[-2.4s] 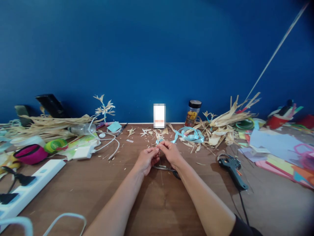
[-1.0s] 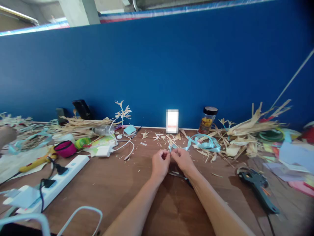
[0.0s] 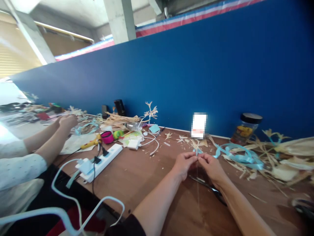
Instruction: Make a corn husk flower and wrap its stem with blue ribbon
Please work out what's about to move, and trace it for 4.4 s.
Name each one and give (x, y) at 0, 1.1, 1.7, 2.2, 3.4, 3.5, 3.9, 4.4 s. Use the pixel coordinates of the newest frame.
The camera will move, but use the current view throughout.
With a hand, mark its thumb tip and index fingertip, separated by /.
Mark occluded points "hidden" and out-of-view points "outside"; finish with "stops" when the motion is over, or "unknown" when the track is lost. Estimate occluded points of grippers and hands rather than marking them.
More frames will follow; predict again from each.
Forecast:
left hand: (201, 157)/(200, 154) (199, 158)/(195, 158) (195, 157)/(195, 156) (194, 157)/(196, 157) (196, 158)/(194, 157) stops

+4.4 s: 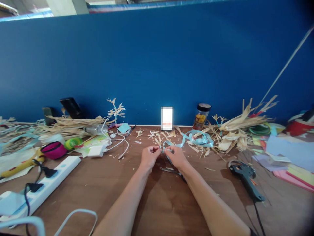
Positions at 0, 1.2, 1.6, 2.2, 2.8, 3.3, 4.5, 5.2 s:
corn husk flower on wire stem: (161, 148) (161, 148) (162, 148) (161, 148) (157, 148) (152, 147) (152, 146) (149, 147)
left hand: (163, 149)/(161, 148) (163, 149)/(161, 149) (163, 149)/(161, 149) (164, 149)/(161, 149) (160, 149)/(158, 150) (156, 148)/(155, 148) (157, 146)/(155, 147) (153, 146)/(151, 149)
right hand: (166, 149)/(165, 152) (163, 150)/(163, 151) (165, 151)/(163, 151) (166, 153)/(165, 151) (180, 137)/(179, 139) (162, 133)/(161, 134) (163, 138)/(164, 137) (139, 131)/(137, 131)

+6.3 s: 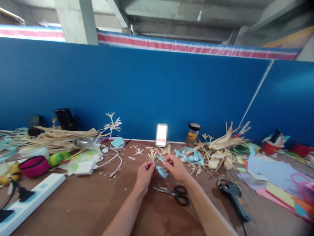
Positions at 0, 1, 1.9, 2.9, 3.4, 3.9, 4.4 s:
corn husk flower on wire stem: (153, 161) (162, 169) (164, 173) (163, 172) (157, 163) stops
small tan husk floret: (161, 156) (164, 161) (165, 164) (166, 165) (162, 159) stops
left hand: (157, 163)/(156, 163) (166, 169)/(162, 169) (167, 173)/(164, 173) (167, 173)/(163, 173) (160, 165)/(158, 163) (160, 165)/(157, 163) (161, 166)/(159, 165)
right hand: (164, 162)/(166, 163) (168, 173)/(169, 164) (168, 176)/(169, 166) (167, 175)/(168, 164) (165, 166)/(168, 158) (161, 168)/(161, 170) (162, 167)/(161, 167)

